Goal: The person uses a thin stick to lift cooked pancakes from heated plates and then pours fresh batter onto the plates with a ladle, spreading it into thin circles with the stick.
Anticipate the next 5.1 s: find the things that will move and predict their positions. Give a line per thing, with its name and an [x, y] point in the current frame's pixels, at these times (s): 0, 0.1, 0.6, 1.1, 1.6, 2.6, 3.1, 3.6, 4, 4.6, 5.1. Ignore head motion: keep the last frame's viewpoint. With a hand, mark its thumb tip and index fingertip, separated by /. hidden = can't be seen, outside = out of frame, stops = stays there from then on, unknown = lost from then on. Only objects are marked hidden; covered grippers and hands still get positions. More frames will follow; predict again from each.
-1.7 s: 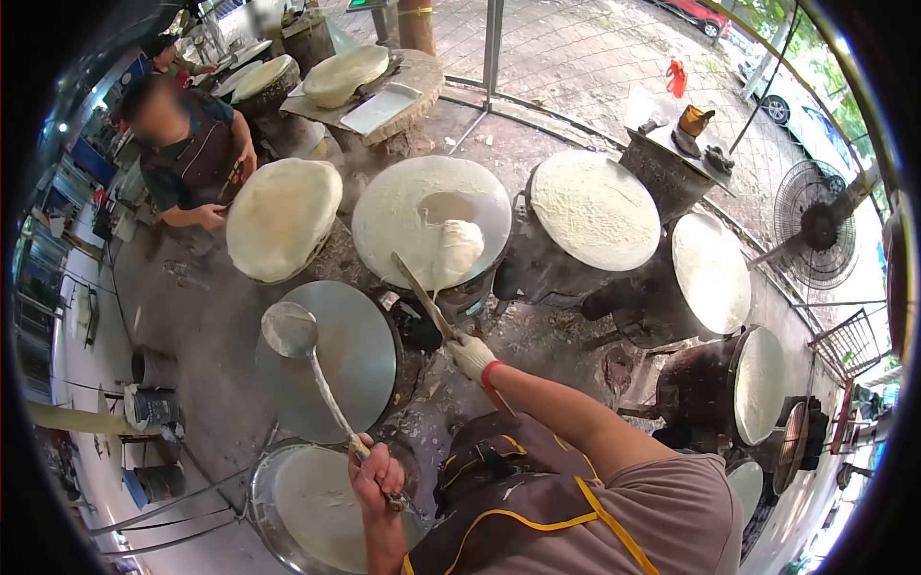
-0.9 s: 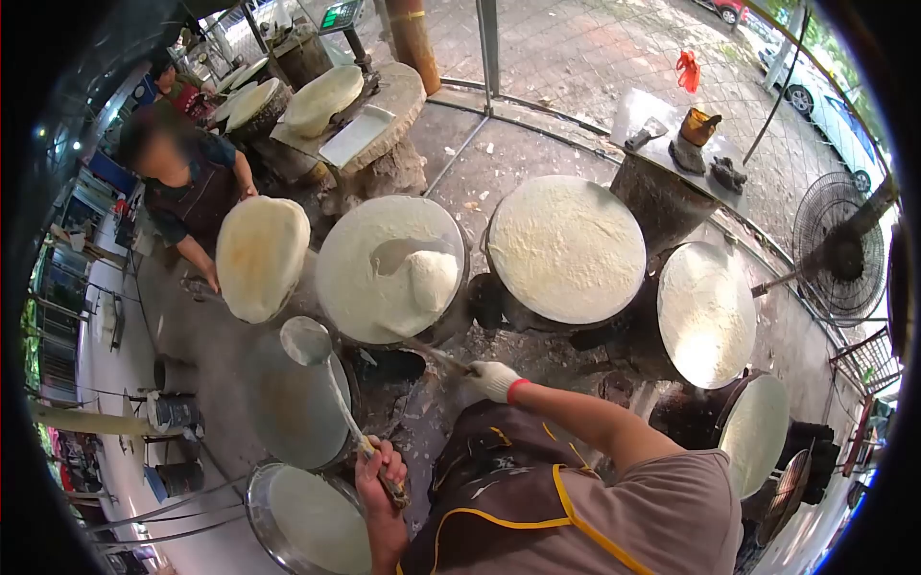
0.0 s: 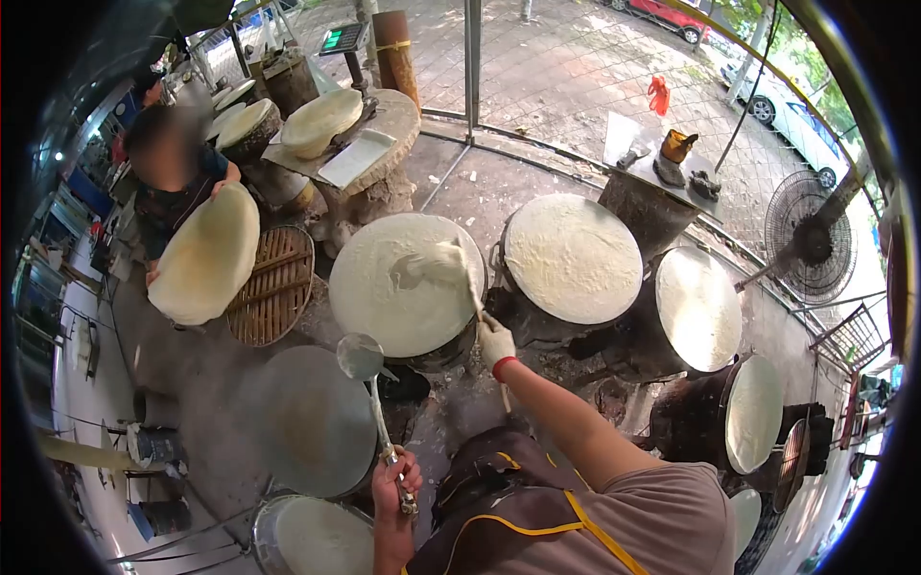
long-handled metal ladle: [377, 410] [380, 407] [407, 391] [398, 376] [383, 361] [308, 411] [271, 425] [259, 447] [260, 469] [269, 501] [254, 535]
thin wooden spreading stick: [482, 319] [466, 315] [460, 261] [466, 300] [478, 299] [361, 406] [333, 421] [314, 412] [317, 415] [300, 404] [293, 432]
left hand: [399, 459]/[399, 452] [401, 456]/[401, 448] [432, 432]/[433, 428] [425, 399]/[423, 406] [414, 393]/[412, 396] [331, 437]/[321, 433] [289, 458]/[281, 455] [280, 485]/[263, 472] [280, 511]/[261, 493] [303, 537]/[290, 530] [288, 546]/[287, 542]
right hand: [474, 319]/[473, 314] [463, 314]/[461, 309] [459, 276]/[459, 272] [483, 300]/[476, 300] [483, 315]/[477, 310] [378, 415]/[375, 401] [333, 426]/[336, 417] [311, 422]/[317, 417] [315, 426]/[320, 416] [303, 418]/[305, 416] [308, 424]/[308, 426]

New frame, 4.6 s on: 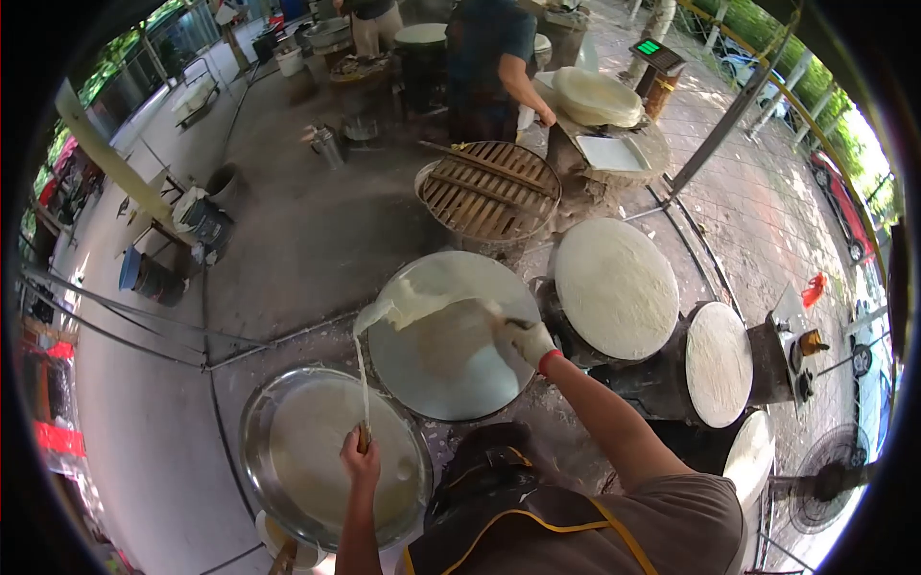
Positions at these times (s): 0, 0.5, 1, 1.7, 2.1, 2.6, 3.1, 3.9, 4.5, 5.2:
long-handled metal ladle: [363, 381] [331, 410] [362, 493] [400, 506] [404, 522] [350, 540] [331, 550] [387, 542] [477, 507] [439, 501]
thin wooden spreading stick: [497, 319] [461, 337] [515, 363] [495, 323] [508, 359] [428, 449] [459, 455] [521, 424] [554, 372] [531, 361]
left hand: [371, 438]/[363, 423] [370, 447]/[369, 441] [401, 509]/[397, 504] [435, 520]/[428, 513] [432, 536]/[428, 529] [371, 563]/[372, 556] outside/[355, 571] [415, 568]/[414, 559] [506, 539]/[499, 530] [465, 538]/[459, 528]
right hand: [491, 334]/[486, 332] [488, 342]/[480, 342] [529, 348]/[532, 351] [496, 326]/[501, 330] [516, 355]/[518, 358] [443, 460]/[437, 453] [447, 460]/[448, 454] [509, 443]/[505, 441] [557, 388]/[556, 386] [535, 367]/[532, 355]

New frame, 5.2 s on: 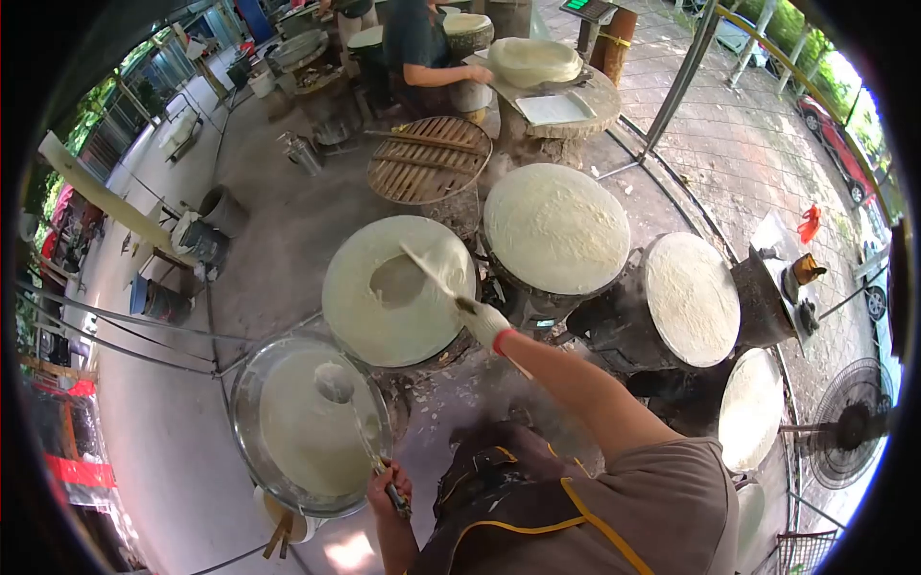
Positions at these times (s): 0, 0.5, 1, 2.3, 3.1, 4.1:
long-handled metal ladle: [361, 431] [352, 427] [358, 418] [383, 366] [442, 439] [695, 524]
thin wooden spreading stick: [460, 302] [472, 343] [474, 320] [475, 320] [596, 435] outside
large thin round pancake: [750, 516] [750, 516] [750, 516] [750, 516] [750, 516] [739, 557]
left hand: [387, 472]/[384, 462] [369, 465]/[368, 456] [375, 465]/[372, 455] [419, 394]/[417, 403] [443, 465]/[437, 470] [679, 534]/[678, 536]
right hand: [463, 307]/[462, 297] [477, 357]/[478, 346] [455, 322]/[457, 319] [478, 343]/[475, 342] [590, 450]/[593, 440] outside

